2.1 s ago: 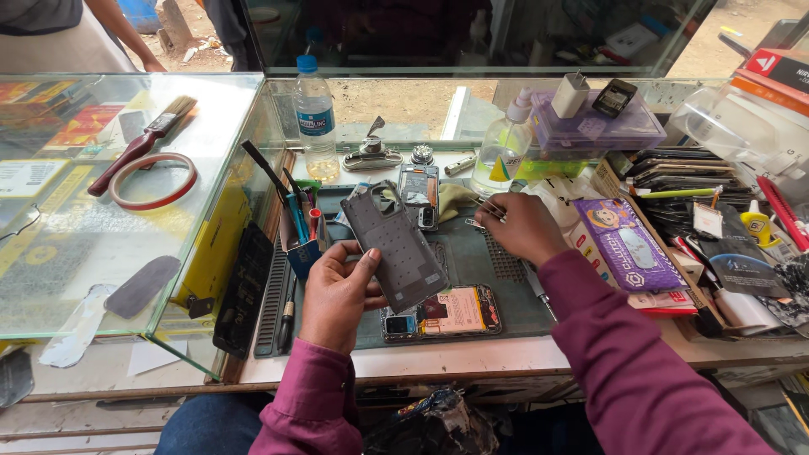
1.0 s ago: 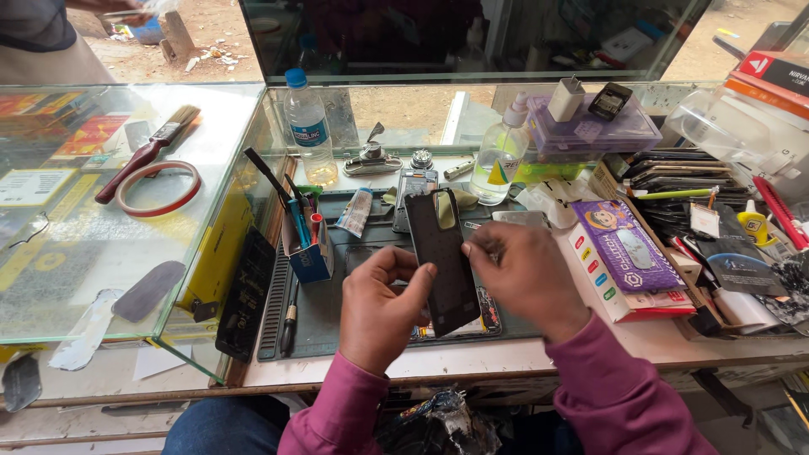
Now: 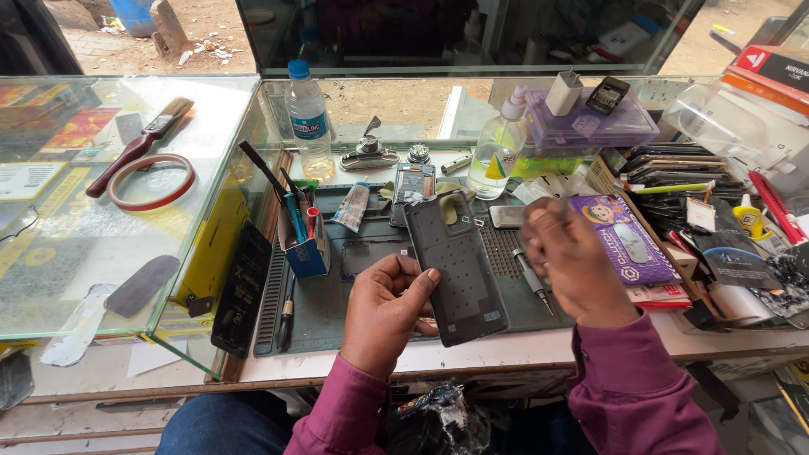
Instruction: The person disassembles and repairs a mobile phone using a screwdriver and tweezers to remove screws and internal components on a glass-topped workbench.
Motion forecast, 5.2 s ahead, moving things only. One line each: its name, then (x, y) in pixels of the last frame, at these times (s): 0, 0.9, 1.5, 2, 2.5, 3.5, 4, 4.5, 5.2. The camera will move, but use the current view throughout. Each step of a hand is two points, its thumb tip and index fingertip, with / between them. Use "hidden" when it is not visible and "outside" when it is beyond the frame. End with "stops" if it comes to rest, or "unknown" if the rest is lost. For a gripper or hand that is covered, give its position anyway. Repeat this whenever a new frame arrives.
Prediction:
phone back cover: (455, 268) (229, 284) (74, 355) (22, 400) hidden hidden hidden hidden hidden
silver tweezers: (500, 267) (544, 344) (522, 376) (509, 392) (507, 372) (512, 264) stops
left hand: (436, 273)/(428, 280) (276, 262)/(293, 280) (191, 328)/(209, 357) (65, 319)/(86, 368) (323, 277)/(321, 318) (406, 325)/(391, 312) (404, 332)/(390, 310) (412, 331)/(382, 276) (411, 332)/(384, 277)
right hand: (537, 213)/(532, 227) (516, 356)/(516, 360) (511, 389)/(503, 391) (497, 409)/(500, 410) (502, 396)/(489, 380) (524, 301)/(517, 286) (537, 278)/(539, 252) (518, 280)/(559, 242) (509, 285)/(533, 239)

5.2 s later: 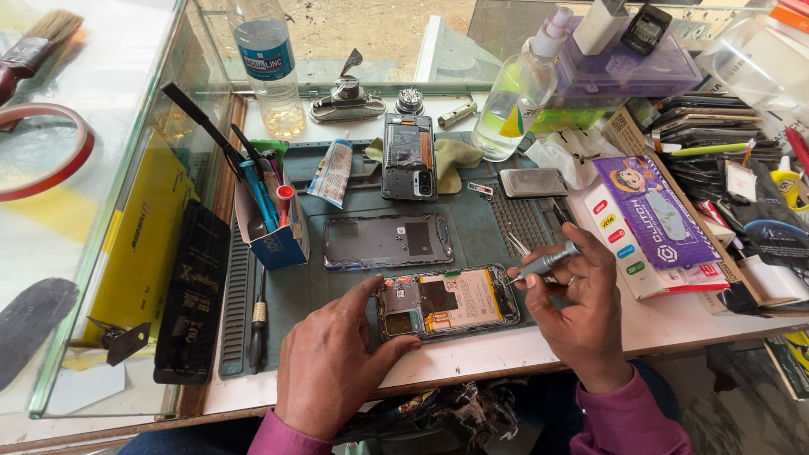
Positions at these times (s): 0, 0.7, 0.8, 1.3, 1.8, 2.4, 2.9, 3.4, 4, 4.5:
grey precision screwdriver: (544, 264) (543, 263) (538, 263) (526, 261) (538, 255) (533, 260) (526, 263) (533, 256) stops
right hand: (530, 279)/(567, 226) (524, 280)/(562, 227) (523, 284)/(554, 227) (526, 278)/(533, 227) (543, 266)/(561, 213) (536, 272)/(554, 219) (531, 275)/(530, 227) (527, 270)/(544, 208) (527, 263)/(532, 215) (517, 265)/(525, 214)

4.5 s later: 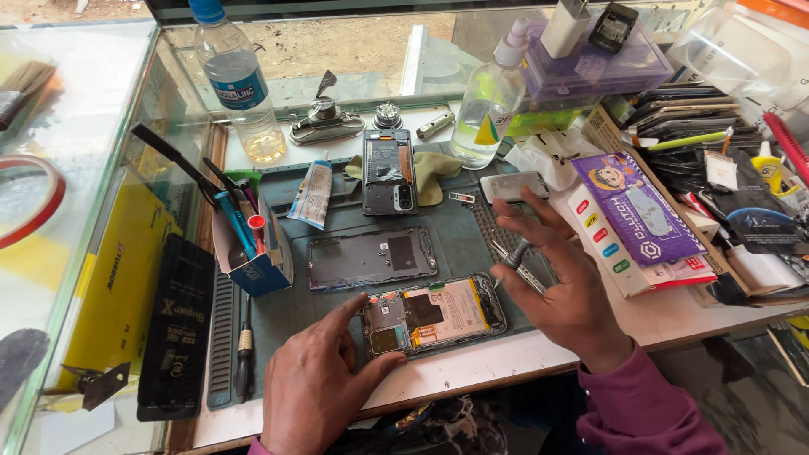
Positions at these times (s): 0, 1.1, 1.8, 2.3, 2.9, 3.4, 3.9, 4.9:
grey precision screwdriver: (514, 259) (516, 264) (527, 259) (504, 222) (512, 170) (430, 207) (459, 191) (501, 180)
right hand: (497, 273)/(499, 223) (515, 275)/(509, 226) (515, 276)/(528, 211) (492, 232)/(495, 208) (493, 179)/(508, 158) (415, 219)/(423, 207) (444, 192)/(446, 189) (486, 188)/(485, 173)

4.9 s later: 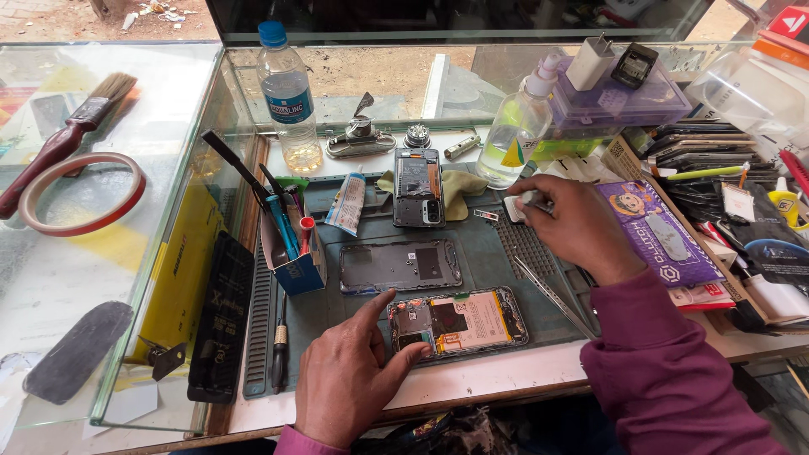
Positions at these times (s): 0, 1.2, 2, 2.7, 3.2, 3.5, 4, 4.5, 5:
grey precision screwdriver: (528, 200) (564, 277) (438, 258) (427, 289) (433, 286) (435, 284) (437, 279) (428, 291) (409, 299)
left hand: (422, 351)/(389, 283) (421, 361)/(383, 284) (415, 367)/(386, 294) (402, 372)/(387, 294) (392, 351)/(389, 297) (391, 350)/(387, 297) (376, 335)/(254, 249) (380, 352)/(377, 316) (382, 360)/(378, 329)
right hand: (514, 206)/(513, 192) (541, 289)/(556, 267) (434, 274)/(435, 218) (426, 305)/(424, 255) (426, 306)/(425, 255) (429, 300)/(431, 248) (431, 298)/(432, 247) (421, 312)/(421, 257) (404, 323)/(397, 272)

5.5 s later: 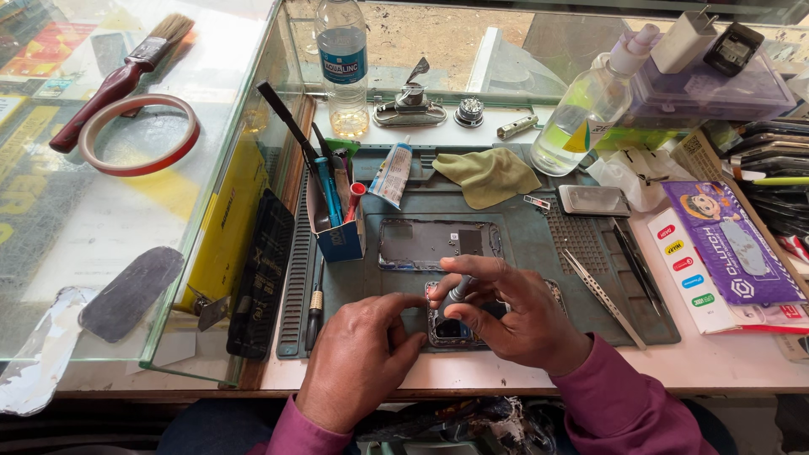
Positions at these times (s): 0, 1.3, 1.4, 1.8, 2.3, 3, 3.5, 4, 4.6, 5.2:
grey precision screwdriver: (455, 292) (446, 314) (446, 323) (442, 320) (437, 320) (436, 317) (450, 305) (455, 303) (613, 256) (600, 301)
left hand: (420, 340)/(418, 307) (422, 339)/(432, 295) (426, 350)/(438, 312) (443, 345)/(435, 316) (422, 321)/(427, 293) (373, 285)/(384, 332) (405, 287)/(425, 285) (410, 286)/(424, 279) (424, 324)/(427, 308) (420, 319)/(427, 304)
right hand: (451, 315)/(446, 262) (438, 352)/(433, 288) (446, 373)/(433, 293) (454, 375)/(438, 287) (458, 366)/(432, 278) (468, 366)/(428, 277) (443, 324)/(434, 266) (471, 310)/(454, 257) (607, 280)/(629, 216) (604, 286)/(608, 270)

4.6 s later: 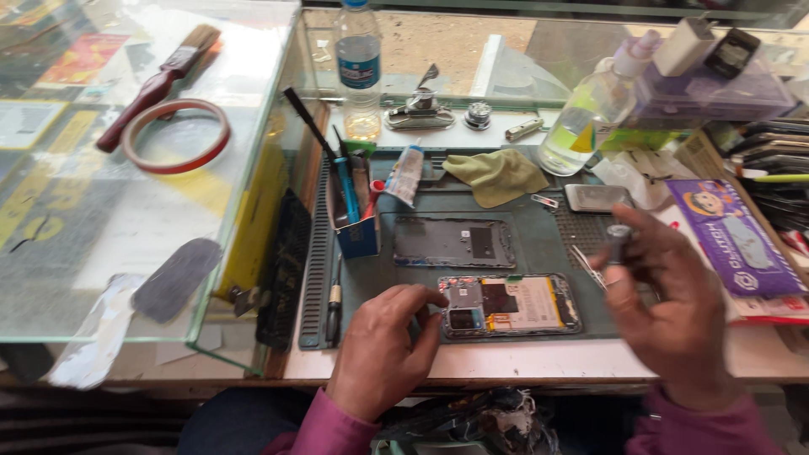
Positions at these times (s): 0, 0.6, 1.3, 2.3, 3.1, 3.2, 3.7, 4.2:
silver tweezers: (588, 267) (588, 267) (469, 337) (463, 339) (461, 337) (459, 335) (463, 337) (475, 325)
grey precision screwdriver: (616, 249) (603, 297) (619, 296) stops
left hand: (438, 319)/(440, 303) (434, 314)/(440, 300) (438, 329)/(438, 271) stops
right hand: (611, 275)/(630, 214) (609, 285)/(612, 269) (491, 367)/(482, 341) (479, 374)/(472, 340) (473, 368)/(470, 340) (474, 364)/(472, 342) (475, 369)/(472, 346) (487, 361)/(478, 328)

